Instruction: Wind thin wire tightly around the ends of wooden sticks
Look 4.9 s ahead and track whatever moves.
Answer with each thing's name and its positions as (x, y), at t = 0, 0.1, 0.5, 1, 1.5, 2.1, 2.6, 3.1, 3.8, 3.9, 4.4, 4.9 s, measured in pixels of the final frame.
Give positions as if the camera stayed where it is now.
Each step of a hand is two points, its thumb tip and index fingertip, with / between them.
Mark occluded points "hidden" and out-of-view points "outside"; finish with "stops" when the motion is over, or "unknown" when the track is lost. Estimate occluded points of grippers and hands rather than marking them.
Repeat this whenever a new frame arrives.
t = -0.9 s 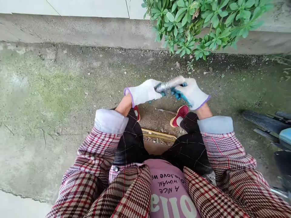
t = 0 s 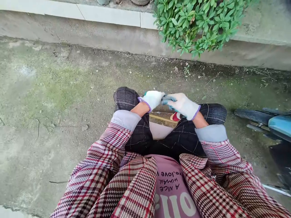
thick wooden stick wound with wire: (157, 99) (160, 101) (157, 90) (160, 90) (160, 101) (158, 101) (156, 91) (159, 90) (159, 91) (157, 90) (158, 99) (156, 97)
left hand: (160, 99)/(161, 98) (161, 101)/(163, 101) (159, 92)/(160, 91) (164, 94)/(164, 92) (160, 101)/(161, 102) (157, 101)/(158, 103) (158, 93)/(158, 93) (162, 94)/(162, 94) (162, 94)/(162, 93) (161, 91)/(160, 90) (159, 100)/(160, 101) (156, 97)/(157, 98)
right hand: (165, 103)/(165, 106) (172, 98)/(172, 101) (165, 104)/(164, 107) (172, 96)/(172, 98) (174, 91)/(176, 94) (170, 98)/(171, 100) (164, 99)/(165, 100) (171, 91)/(171, 92) (170, 91)/(170, 93) (165, 96)/(166, 97) (173, 90)/(173, 92) (165, 101)/(166, 102)

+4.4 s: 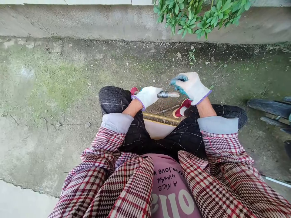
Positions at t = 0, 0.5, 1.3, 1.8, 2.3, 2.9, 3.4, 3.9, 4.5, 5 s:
thick wooden stick wound with wire: (156, 94) (154, 91) (154, 85) (158, 86) (157, 94) (154, 89) (156, 85) (156, 93) (155, 85) (150, 77)
left hand: (158, 95)/(159, 95) (154, 92)/(156, 92) (155, 86)/(156, 85) (161, 88)/(162, 86) (156, 95)/(158, 94) (153, 90)/(155, 89) (160, 87)/(160, 86) (154, 95)/(157, 95) (159, 89)/(161, 88) (160, 81)/(163, 79)
right hand: (172, 83)/(172, 86) (162, 96)/(163, 98) (158, 90)/(162, 93) (167, 84)/(168, 86) (169, 86)/(170, 88) (164, 91)/(165, 95) (165, 87)/(166, 88) (166, 91)/(167, 93) (162, 88)/(162, 90) (168, 82)/(168, 76)

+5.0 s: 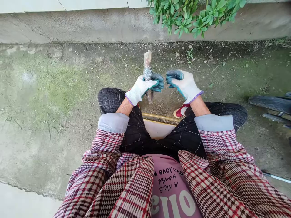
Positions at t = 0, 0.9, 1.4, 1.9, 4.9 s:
thick wooden stick wound with wire: (148, 78) (138, 72) (138, 71) (147, 78) (157, 84)
thinner tapered wooden stick wound with wire: hidden (168, 81) (171, 77) (170, 76) (164, 86)
left hand: (158, 81)/(161, 79) (152, 72)/(152, 72) (150, 73)/(152, 72) (162, 83)/(160, 82) (164, 93)/(164, 85)
right hand: (166, 82)/(166, 76) (161, 86)/(163, 83) (162, 81)/(169, 81) (165, 80)/(169, 86) (164, 92)/(165, 95)

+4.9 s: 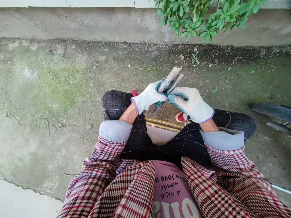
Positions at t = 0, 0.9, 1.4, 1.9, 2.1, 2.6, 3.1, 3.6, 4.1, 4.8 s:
thick wooden stick wound with wire: (162, 88) (152, 82) (149, 79) (150, 80) (151, 80) (149, 79) (153, 82) (151, 82) (153, 81) (155, 80)
thinner tapered wooden stick wound with wire: (169, 91) (165, 81) (161, 77) (164, 77) (165, 78) (162, 77) (170, 83) (176, 85) (180, 88) (212, 100)
thin metal wire strand: hidden (170, 96) (168, 95) (173, 100) (172, 101) (173, 100) (171, 97) (170, 92) (172, 91) (176, 86)
left hand: (168, 98)/(170, 90) (168, 91)/(167, 80) (165, 88)/(166, 77) unknown
right hand: (170, 98)/(171, 101) (178, 88)/(180, 93) (174, 93)/(177, 94) (176, 89)/(178, 92) (175, 93)/(175, 93) (179, 88)/(180, 90) (176, 84)/(180, 87) (181, 76)/(186, 83) (182, 76)/(188, 81) (186, 73)/(191, 75)

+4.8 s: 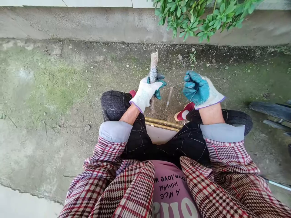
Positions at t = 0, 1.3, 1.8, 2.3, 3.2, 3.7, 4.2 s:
thick wooden stick wound with wire: (153, 80) (109, 79) (86, 102) (64, 109) (146, 98) (140, 98) (147, 102)
thin metal wire strand: (174, 85) (172, 75) (164, 89) (160, 83) (185, 90) (172, 94) (178, 96)
left hand: (163, 83)/(163, 79) (123, 73)/(121, 66) (104, 94)/(102, 85) (75, 97)/(74, 95) (167, 103)/(166, 95) (161, 102)/(158, 86) (169, 108)/(166, 104)
right hand: (183, 72)/(188, 75) (226, 54)/(235, 57) (215, 63)/(223, 68) (225, 56)/(234, 56) (215, 48)/(207, 59) (193, 63)/(190, 73) (198, 62)/(197, 72)

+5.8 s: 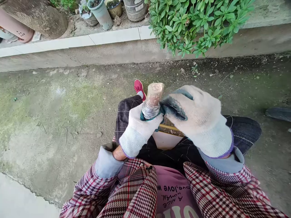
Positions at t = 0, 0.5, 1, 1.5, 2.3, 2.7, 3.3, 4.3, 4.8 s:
thick wooden stick wound with wire: (151, 111) (142, 107) (140, 107) (141, 108) (144, 113) (152, 119) (153, 119) (137, 104) (140, 106)
thin metal wire strand: (165, 105) (167, 106) (163, 106) (160, 103) (157, 94) (155, 90) (153, 80) (155, 108) (155, 106)
left hand: (164, 112)/(157, 113) (165, 110)/(160, 111) (161, 109)/(156, 111) (158, 107)/(158, 107) (157, 112)/(155, 107) (152, 119)/(157, 110) (150, 118)/(155, 109) (155, 109)/(149, 111) (154, 109)/(150, 110)
right hand: (165, 107)/(163, 105) (168, 102)/(171, 102) (167, 111)/(160, 104) (165, 108)/(159, 99) (162, 108)/(159, 103) (157, 113)/(154, 107) (157, 110)/(153, 105) (158, 112)/(155, 110) (161, 109)/(157, 107)

